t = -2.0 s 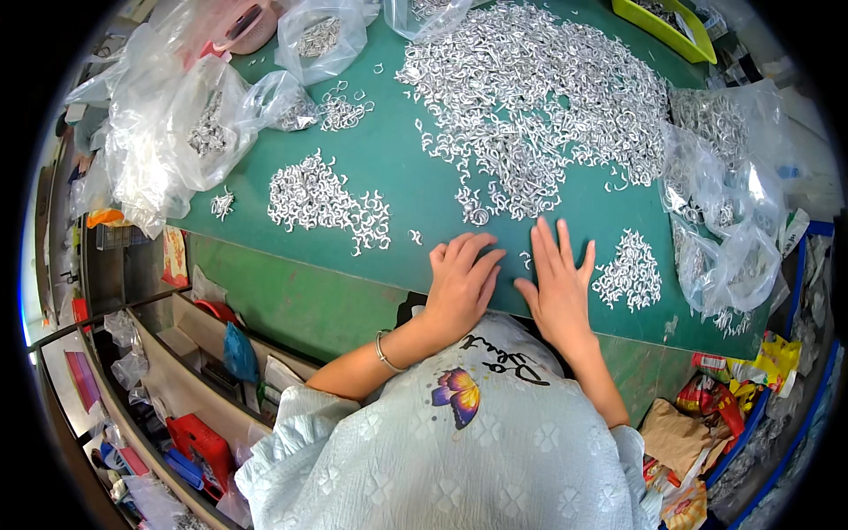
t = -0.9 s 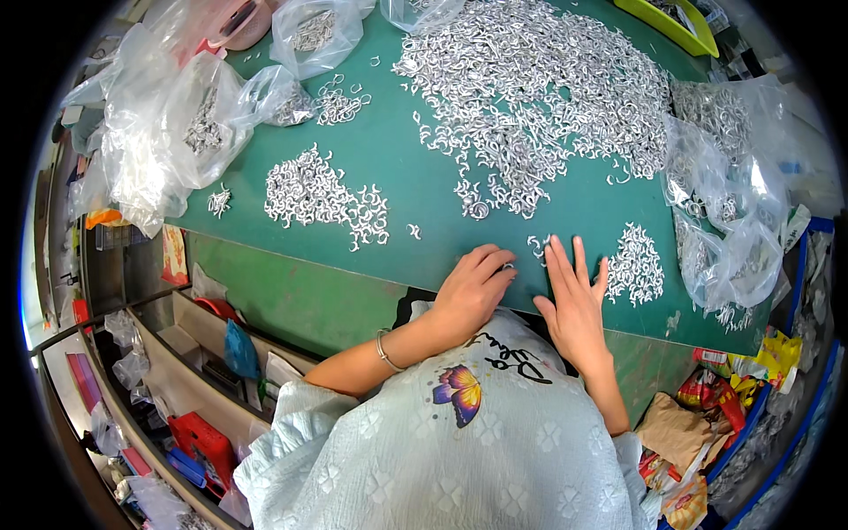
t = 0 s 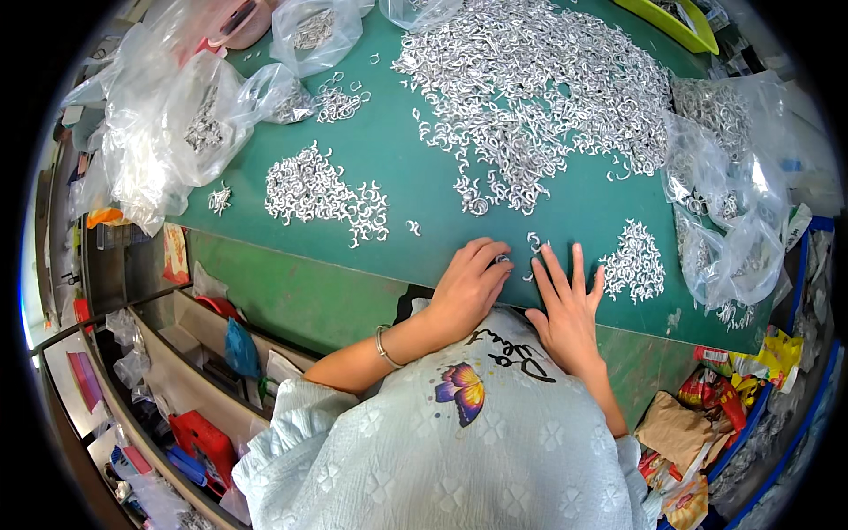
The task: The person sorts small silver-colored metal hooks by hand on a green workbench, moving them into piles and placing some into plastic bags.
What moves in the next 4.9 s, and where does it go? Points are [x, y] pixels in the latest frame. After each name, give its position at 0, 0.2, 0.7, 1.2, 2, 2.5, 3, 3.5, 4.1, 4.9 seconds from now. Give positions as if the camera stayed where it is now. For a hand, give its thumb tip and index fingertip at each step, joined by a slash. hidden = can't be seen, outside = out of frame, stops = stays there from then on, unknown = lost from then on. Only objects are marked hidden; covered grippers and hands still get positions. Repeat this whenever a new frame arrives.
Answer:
silver metal ring: [478, 205] [478, 205] [478, 205] [478, 205] [482, 207] [474, 227] [746, 169] hidden hidden hidden
left hand: [503, 278]/[512, 264] [501, 276]/[507, 263] [505, 278]/[516, 259] [495, 276]/[502, 261] [478, 220]/[481, 201] [468, 233]/[472, 220] [499, 248]/[505, 228] [477, 236]/[480, 211] [491, 240]/[502, 211] [507, 234]/[515, 221]

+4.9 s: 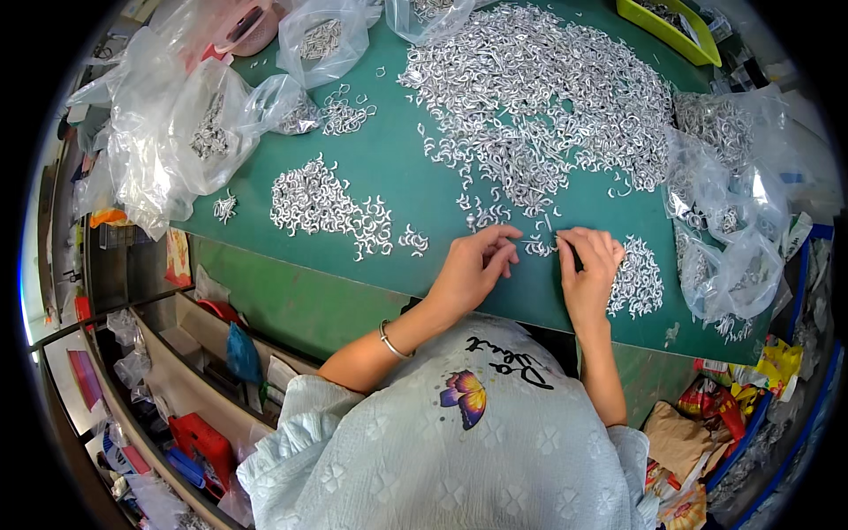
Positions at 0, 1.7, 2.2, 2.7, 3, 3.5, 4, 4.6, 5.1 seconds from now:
left hand: [509, 249]/[517, 236] [518, 276]/[525, 256] [513, 276]/[519, 266] [509, 278]/[515, 269] [506, 279]/[514, 268] [520, 292]/[530, 271] [507, 293]/[514, 275] [503, 283]/[510, 270] [504, 285]/[510, 268]
right hand: [560, 244]/[562, 237] [539, 312]/[551, 267] [543, 303]/[556, 258] [537, 289]/[556, 242] [526, 320]/[541, 270] [538, 276]/[548, 240] [527, 293]/[533, 248] [539, 324]/[555, 275] [548, 257]/[561, 213]

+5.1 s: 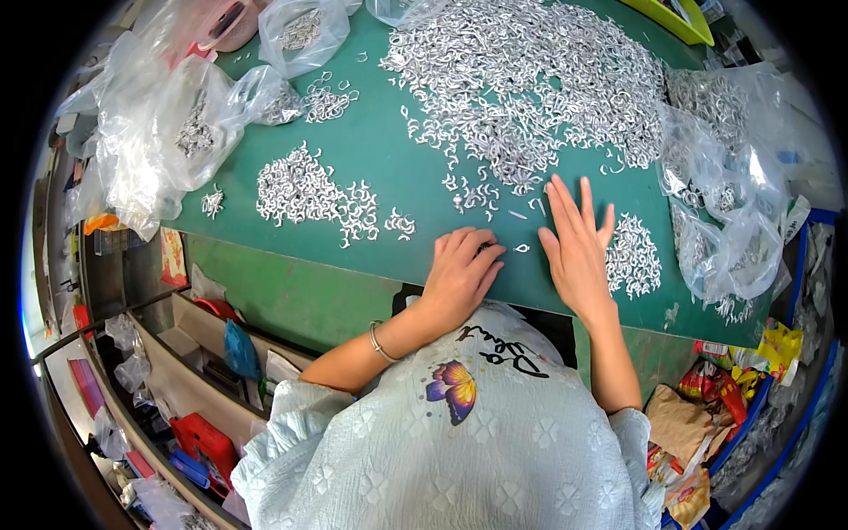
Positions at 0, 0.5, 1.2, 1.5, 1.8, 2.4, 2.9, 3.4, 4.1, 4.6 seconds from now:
left hand: [495, 268]/[500, 250] [488, 274]/[492, 250] [477, 276]/[477, 245] [476, 271]/[475, 240] [485, 285]/[477, 246] [489, 284]/[483, 247] [473, 263]/[475, 253] [441, 245]/[442, 232] [473, 249]/[476, 237] [469, 248]/[474, 236]
right hand: [539, 238]/[551, 192] [524, 283]/[535, 230] [518, 316]/[531, 258] [501, 335]/[504, 276] [495, 301]/[498, 250] [526, 310]/[528, 261] [555, 299]/[579, 254] [531, 260]/[538, 242] [530, 263]/[535, 255] [524, 265]/[528, 256]

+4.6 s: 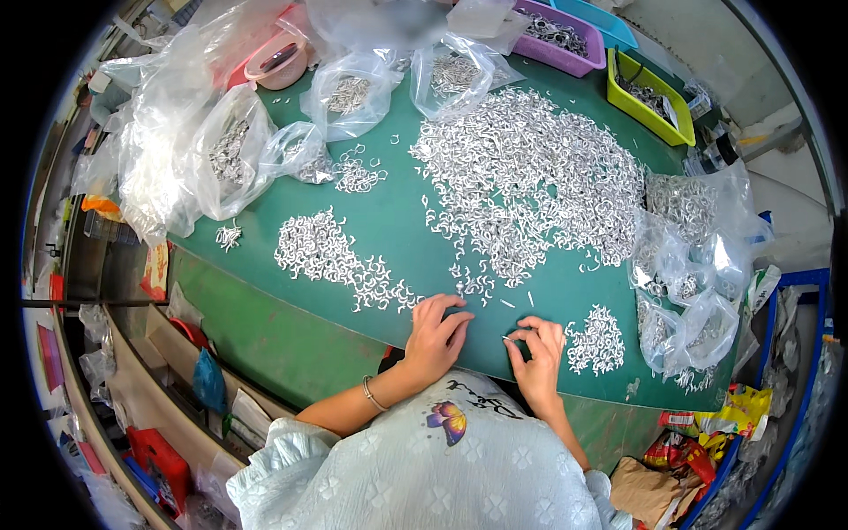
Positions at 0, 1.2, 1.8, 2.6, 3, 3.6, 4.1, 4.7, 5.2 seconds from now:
diamond-shaped metal piece: [506, 338] [693, 283] hidden hidden hidden hidden hidden hidden hidden
straight metal pin: [506, 303] [506, 303] [511, 315] [491, 347] [491, 347] [491, 347] [491, 347] [466, 364] [449, 375]
straight metal pin: [530, 298] [530, 298] [530, 298] [530, 298] [530, 298] [530, 298] [530, 298] [476, 341] [450, 375]
left hand: [463, 325]/[469, 315] [461, 324]/[468, 314] [476, 323]/[484, 302] [461, 314]/[466, 289] [458, 288]/[462, 272] [463, 288]/[465, 274] [470, 334]/[482, 314] [453, 368]/[470, 375] [457, 364]/[472, 367]
right hand: [508, 343]/[513, 336] [683, 294]/[686, 284] [509, 325]/[518, 298] [491, 328]/[490, 293] [484, 323]/[482, 289] [480, 332]/[482, 294] [492, 371]/[489, 336] [481, 375]/[481, 330] [479, 390]/[470, 376]

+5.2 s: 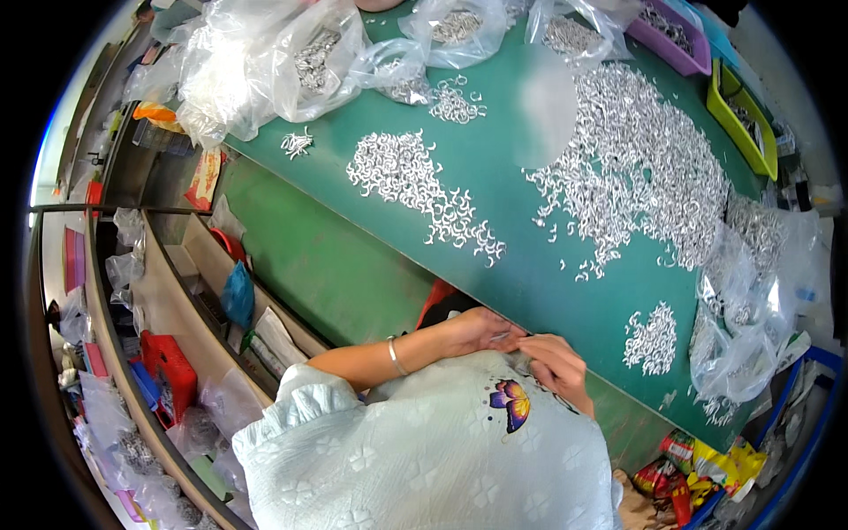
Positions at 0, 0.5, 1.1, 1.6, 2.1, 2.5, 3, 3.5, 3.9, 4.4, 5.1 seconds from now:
clear plastic bag of metal pins: [456, 28] [456, 28] [456, 28] [456, 28] [458, 25] outside [461, 19] stops
left hand: [511, 326]/[524, 333] [494, 247]/[514, 248] [454, 48]/[452, 46] [464, 146]/[467, 128] [451, 64]/[455, 60] [441, 24]/[446, 23] [445, 54]/[451, 52] [460, 82]/[457, 80] [456, 31]/[461, 21] [534, 231]/[545, 212] [542, 214]/[545, 209]
right hand: [531, 358]/[528, 340] [575, 324]/[572, 314] [576, 320]/[575, 310] [573, 320]/[573, 311] [568, 318]/[570, 311] [567, 318]/[568, 311] [566, 320]/[567, 312] [565, 320]/[566, 312] [566, 320]/[565, 313] [587, 279]/[607, 250] [588, 286]/[605, 261]

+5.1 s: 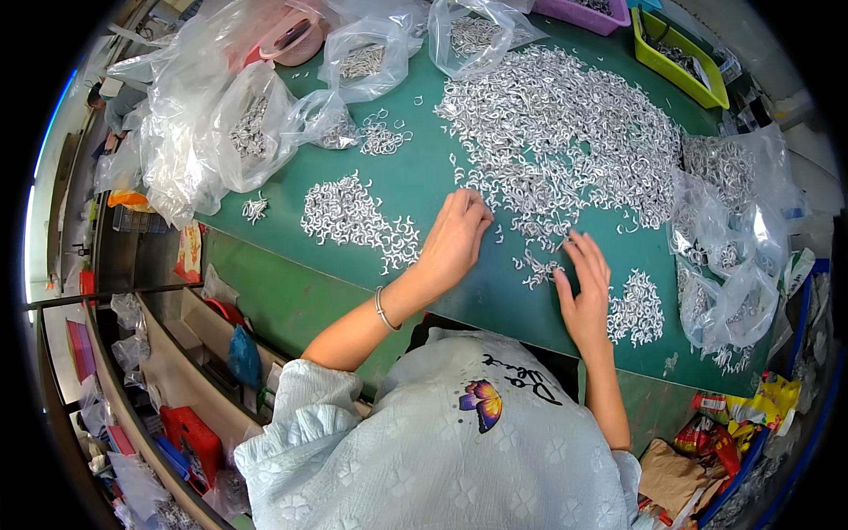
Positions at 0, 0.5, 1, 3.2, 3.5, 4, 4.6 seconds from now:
left hand: [485, 219]/[487, 214] [508, 260]/[522, 251] [521, 253]/[533, 248] [483, 224]/[499, 211] [492, 228]/[507, 217] [498, 241]/[508, 229] [500, 248]/[512, 237]
right hand: [552, 275]/[561, 246] [546, 234]/[552, 220] [544, 236]/[551, 228] [539, 216]/[545, 199] [505, 193]/[520, 182] [506, 190]/[520, 182] [512, 189]/[517, 184]

